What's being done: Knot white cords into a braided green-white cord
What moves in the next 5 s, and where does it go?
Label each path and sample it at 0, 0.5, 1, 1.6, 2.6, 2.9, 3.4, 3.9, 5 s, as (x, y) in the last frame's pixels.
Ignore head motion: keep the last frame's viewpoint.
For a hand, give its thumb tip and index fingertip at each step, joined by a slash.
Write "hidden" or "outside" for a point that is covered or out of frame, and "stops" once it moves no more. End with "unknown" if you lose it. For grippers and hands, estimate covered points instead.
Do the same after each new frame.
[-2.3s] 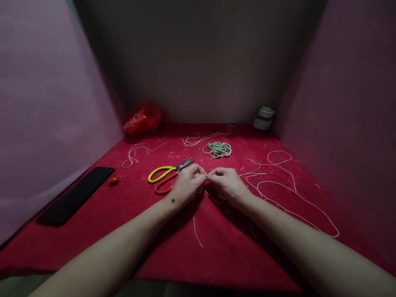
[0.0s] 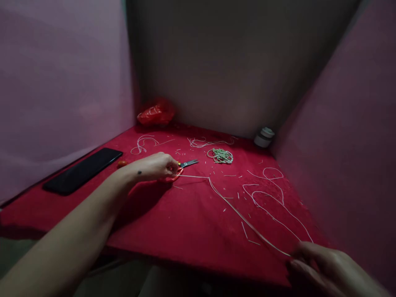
knotted white cord: (226, 200) (208, 185) (211, 191) (186, 172) (222, 200) (225, 201) (229, 207) (226, 223) (207, 213)
yellow and orange handled scissors: (181, 167) (181, 167) (176, 170) (157, 133) (181, 159) (176, 161) stops
left hand: (172, 174)/(171, 179) (150, 181)/(152, 187) (168, 175)/(168, 173) (152, 146)/(154, 150) (183, 166)/(181, 166) (205, 184)/(210, 183) (210, 187)/(210, 187) (218, 212)/(217, 216) outside
right hand: (287, 257)/(297, 272) (180, 186)/(175, 180) (167, 196)/(169, 200) (165, 154)/(163, 155) (246, 190)/(242, 189) (264, 211)/(258, 208) (283, 257)/(282, 262) outside (253, 273)/(238, 269)

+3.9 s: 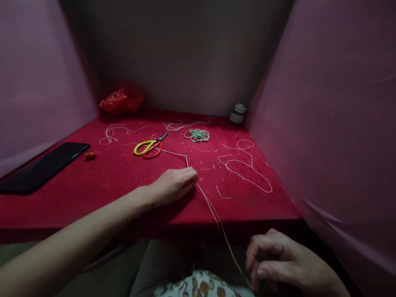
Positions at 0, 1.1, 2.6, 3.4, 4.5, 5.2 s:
knotted white cord: (201, 190) (184, 184) (186, 179) stops
red plastic bag: (121, 100) (121, 100) (121, 100) (121, 100) (121, 100) (116, 91)
left hand: (193, 182)/(192, 186) (181, 252)/(188, 258) (141, 131)/(142, 128) (163, 125)/(164, 123) (148, 122)/(150, 120) (121, 98)/(116, 95)
right hand: (252, 264)/(248, 264) (218, 217)/(208, 218) (201, 142)/(196, 144) (194, 147)/(190, 148) (192, 148)/(188, 150) (191, 148)/(187, 150)

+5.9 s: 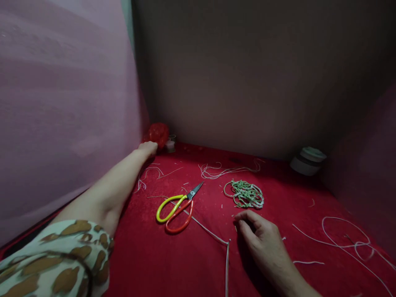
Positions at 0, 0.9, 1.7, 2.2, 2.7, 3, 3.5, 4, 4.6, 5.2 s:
red plastic bag: (157, 135) (152, 144) stops
white spool of green cord: (171, 145) hidden (209, 123) (332, 194) (309, 240) (357, 239) (378, 232) outside outside outside
length of light green cord: hidden hidden hidden hidden hidden hidden (317, 207) (288, 173) (270, 176) (245, 171)
left hand: (161, 153)/(159, 150) (181, 151)/(178, 143) (206, 130)/(201, 118) (315, 211)/(296, 176) (309, 248)/(292, 218) (354, 262)/(313, 210) (309, 216)/(295, 211) (229, 134)/(247, 139) (208, 121)/(217, 125) (177, 111)/(178, 107)
right hand: (240, 220)/(234, 222) (242, 221)/(233, 221) (244, 221)/(234, 219) (353, 214)/(322, 204) (299, 265)/(290, 228) (326, 245)/(313, 211) (381, 227)/(336, 211) outside/(354, 218) outside/(352, 234) outside/(340, 243)

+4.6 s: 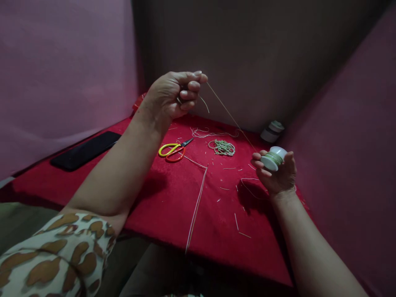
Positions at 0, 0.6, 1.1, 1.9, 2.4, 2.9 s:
white spool of green cord: (273, 158) (269, 162) (268, 161) (276, 160) (277, 160) (286, 158)
length of light green cord: (230, 116) (218, 113) (199, 115) (192, 116) (195, 146) (204, 152)
left hand: (199, 75)/(204, 78) (179, 67)/(180, 63) (131, 62)/(127, 55) (97, 60)/(94, 65) (133, 74)/(131, 76) (161, 87)/(163, 88)
right hand: (291, 152)/(265, 152) (285, 157)/(259, 157) (281, 154)/(263, 155) (286, 153)/(273, 155) (285, 153)/(275, 155) (300, 152)/(281, 151)

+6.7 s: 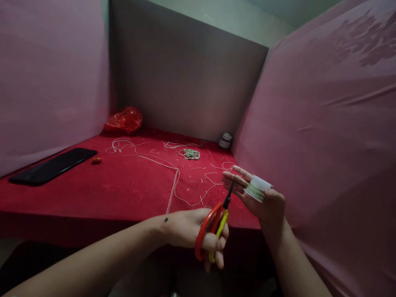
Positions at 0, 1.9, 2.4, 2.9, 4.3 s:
yellow and orange handled scissors: (217, 223) (153, 177) (144, 148) (159, 148) (157, 159)
white spool of green cord: (257, 189) (237, 154) (214, 148) (207, 146) (207, 146)
left hand: (225, 251)/(227, 242) (150, 184)/(147, 187) (142, 157)/(138, 160) (159, 152)/(153, 155) (157, 163)/(153, 163)
right hand: (266, 190)/(236, 168) (229, 147)/(228, 149) (205, 148)/(209, 148) (201, 148)/(201, 148) (198, 181)/(201, 186)

